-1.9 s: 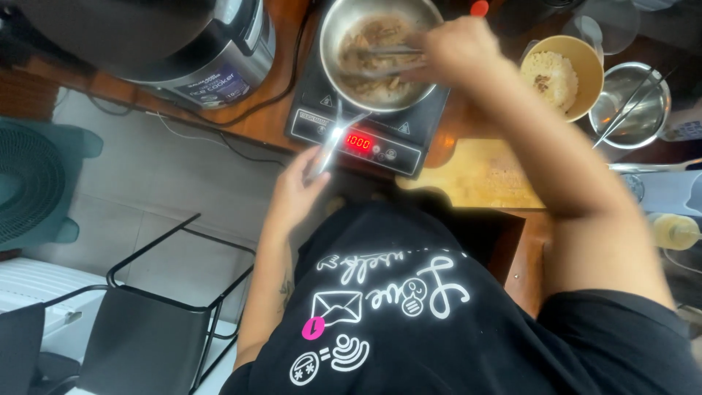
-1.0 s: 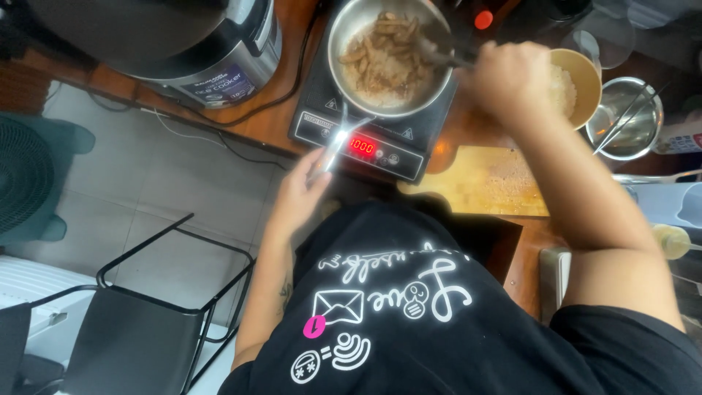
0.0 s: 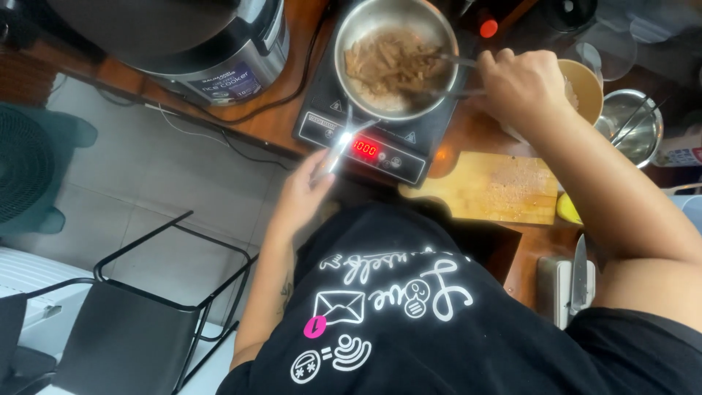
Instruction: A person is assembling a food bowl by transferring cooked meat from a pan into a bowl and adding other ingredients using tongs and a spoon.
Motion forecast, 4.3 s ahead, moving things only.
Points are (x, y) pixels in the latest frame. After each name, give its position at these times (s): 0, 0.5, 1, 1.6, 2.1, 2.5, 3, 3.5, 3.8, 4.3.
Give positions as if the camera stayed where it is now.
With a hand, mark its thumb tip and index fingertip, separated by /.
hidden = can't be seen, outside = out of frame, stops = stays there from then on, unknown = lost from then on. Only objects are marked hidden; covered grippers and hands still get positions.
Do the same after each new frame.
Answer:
metal tongs: (455, 75) (437, 47) (414, 67) (425, 88) (433, 48) (411, 78) (444, 84) (424, 60) (435, 62) (425, 50)
right hand: (469, 96)/(496, 70) (446, 65)/(481, 69) (427, 87)/(450, 67) (433, 111)/(447, 64) (439, 66)/(470, 67) (424, 98)/(435, 70) (455, 101)/(458, 66) (433, 85)/(457, 69) (445, 83)/(465, 59) (432, 75)/(457, 68)

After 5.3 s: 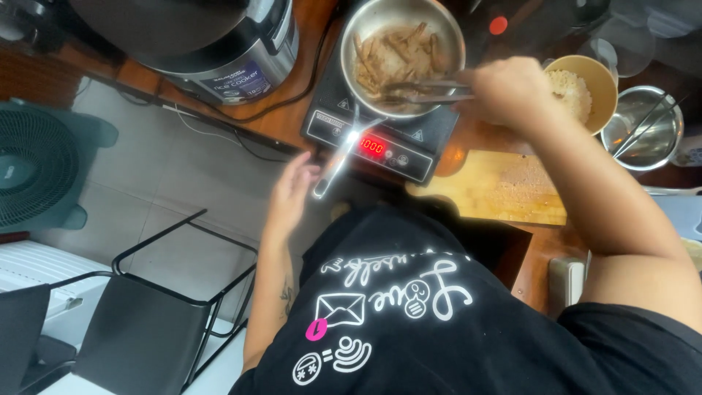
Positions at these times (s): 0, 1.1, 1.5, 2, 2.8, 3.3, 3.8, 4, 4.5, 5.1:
metal tongs: (430, 92) (407, 69) (454, 59) (447, 54) (440, 73) (466, 53) (426, 48) (404, 49) (425, 57) (468, 43)
cooked meat strips: (397, 64) (393, 66) (391, 67) (392, 62) (393, 68) (397, 64) (385, 69) (387, 76) (391, 69) (396, 62)
left hand: (307, 172)/(310, 153) (330, 175)/(331, 152) (339, 183)/(341, 158) (341, 184)/(341, 158) (339, 183)/(338, 156) stops
right hand: (445, 98)/(460, 77) (418, 86)/(432, 77) (464, 80)/(480, 54) (455, 67)/(489, 68) (461, 86)/(475, 67) (494, 61)/(504, 48) (445, 60)/(472, 63) (422, 62)/(447, 66) (431, 81)/(455, 56) (502, 37)/(494, 24)

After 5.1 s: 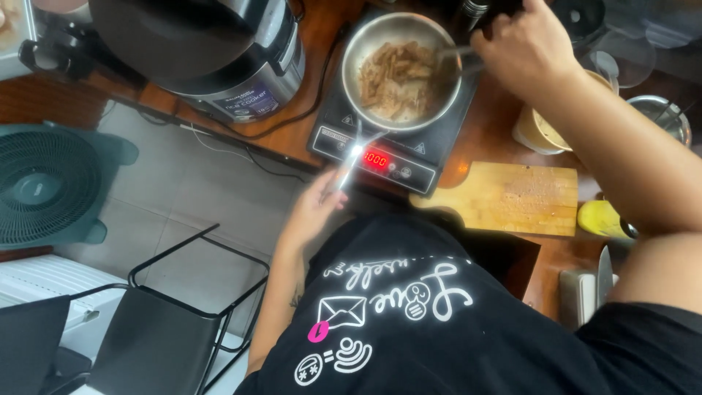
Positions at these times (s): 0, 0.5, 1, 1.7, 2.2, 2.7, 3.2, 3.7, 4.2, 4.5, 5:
metal tongs: (465, 60) (428, 70) (421, 98) (462, 74) (409, 94) (449, 81) (462, 100) (502, 107) (486, 101) (474, 104) (471, 110)
left hand: (339, 195)/(339, 169) (339, 195)/(340, 170) (338, 195)/(342, 172) (316, 182)/(334, 170) (306, 182)/(324, 180) (302, 186)/(316, 179) (380, 201)/(389, 176) (393, 193)/(410, 172) (394, 203)/(403, 172) (387, 204)/(400, 173) (393, 201)/(410, 173)
right hand: (497, 54)/(490, 43) (448, 83)/(474, 91) (434, 117)/(448, 90) (466, 97)/(497, 82) (421, 112)/(435, 96) (448, 99)/(476, 102) (461, 124)/(476, 110) (516, 149)/(504, 137) (505, 140)/(491, 129) (494, 141)/(481, 132) (489, 147)/(478, 135)

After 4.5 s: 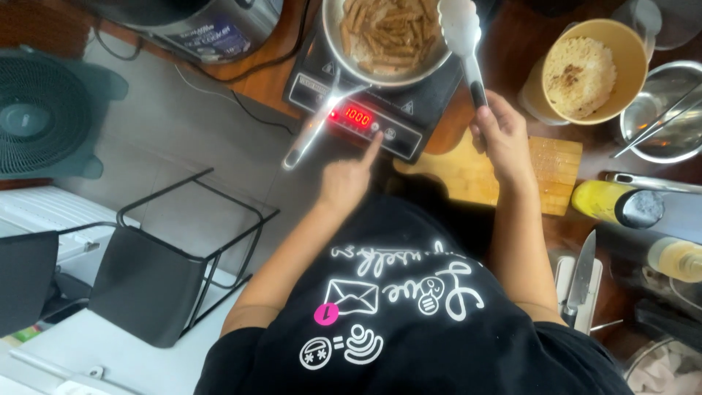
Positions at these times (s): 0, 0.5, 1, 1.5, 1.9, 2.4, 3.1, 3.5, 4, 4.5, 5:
metal tongs: (468, 57) (464, 65) (466, 58) (413, 61) (414, 63) (418, 30) (456, 52) (472, 28) (454, 22) (416, 25) (432, 59)
cooked meat strips: (388, 31) (388, 31) (388, 31) (398, 27) (401, 26) (400, 33) (391, 19) stops
left hand: (364, 167)/(379, 134) (371, 164)/(390, 135) (319, 183)/(313, 190) (318, 211)/(316, 212) (294, 192)/(298, 187) (297, 179)/(300, 176) (326, 195)/(319, 190) (388, 173)/(402, 161) (404, 150)/(409, 155) (397, 179)/(406, 180) (422, 209)/(433, 212)
right hand: (483, 106)/(474, 92) (477, 112)/(470, 96) (476, 108)/(473, 88) (428, 75)/(453, 66) (428, 83)/(455, 75) (431, 56)/(457, 61) (457, 83)/(484, 57) (471, 72)/(457, 70) (449, 65)/(419, 82) (427, 69)/(447, 42) (447, 256)/(447, 263)

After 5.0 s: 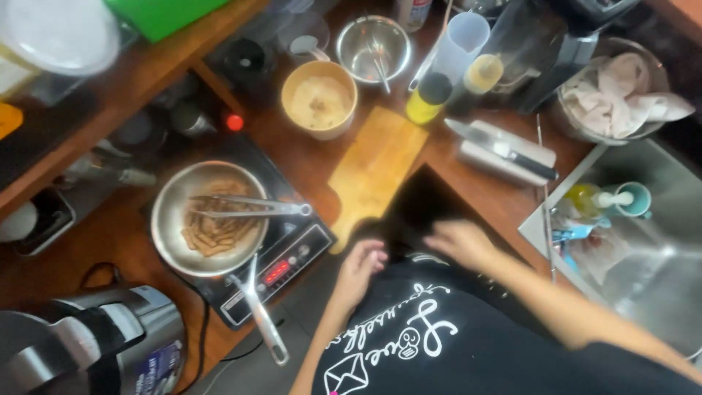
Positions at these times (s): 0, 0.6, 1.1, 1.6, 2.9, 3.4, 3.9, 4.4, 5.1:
metal tongs: (252, 206) (252, 206) (252, 206) (252, 206) (233, 217) (262, 187) (383, 57) (371, 62) (343, 94)
yellow bowl of rice: (319, 97) (319, 97) (314, 106) (328, 112) (202, 360) (203, 345) (237, 272) (238, 270) (249, 292)
pair of metal chopsticks: (377, 60) (377, 60) (377, 60) (349, 24) (260, 193) (277, 150) (407, 41) (391, 95) (327, 137)
left hand: (372, 253)/(379, 244) (371, 171)/(366, 160) (296, 119)/(292, 130) (298, 135)/(281, 122) (200, 394)/(201, 363) (187, 381)/(193, 346) (240, 300)/(223, 288) (253, 293)/(221, 299) (242, 333)/(211, 323)
right hand: (427, 242)/(436, 243) (480, 196)/(462, 197) (362, 70)/(365, 43) (365, 73)/(364, 53) (270, 213)/(284, 196) (312, 189)/(320, 192) (387, 85)/(389, 92) (386, 110)/(380, 117) (300, 234)/(283, 220)

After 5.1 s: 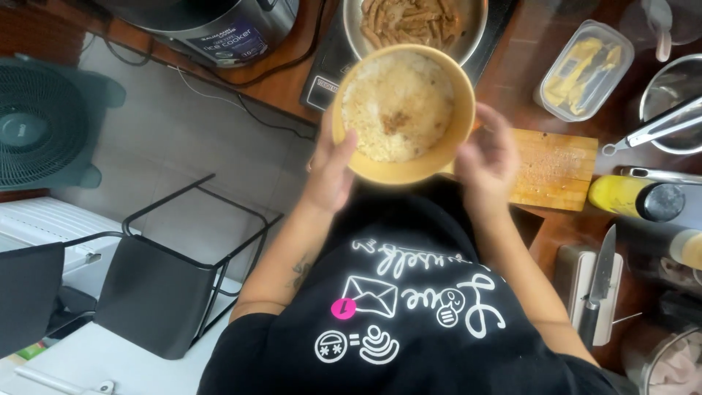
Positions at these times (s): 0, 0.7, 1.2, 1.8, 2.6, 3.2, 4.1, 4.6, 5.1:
yellow bowl of rice: (403, 114) (396, 118) (298, 116) (277, 107) (276, 109) (290, 98) (255, 112) (283, 98) (293, 86)
pair of metal chopsticks: (578, 110) (491, 43) (473, 33) outside outside (429, 27) (416, 35) outside outside
cooked meat strips: (411, 22) (411, 22) (411, 22) (411, 22) (411, 22) (405, 20) (402, 8) (415, 19) (415, 19)
left hand: (359, 129)/(345, 86) (334, 150)/(325, 77) (270, 142)/(252, 94) (251, 140)/(254, 110) (256, 144)/(252, 111) (266, 134)/(263, 98) (239, 148)/(230, 114) (262, 133)/(256, 95) (273, 122)/(269, 73)
right hand: (472, 138)/(482, 110) (444, 121)/(449, 98) (477, 88)/(491, 69) outside (440, 11)/(458, 5) (449, 53)/(454, 55) (426, 52)/(439, 51) (582, 358)/(527, 323) (590, 92)/(587, 98)

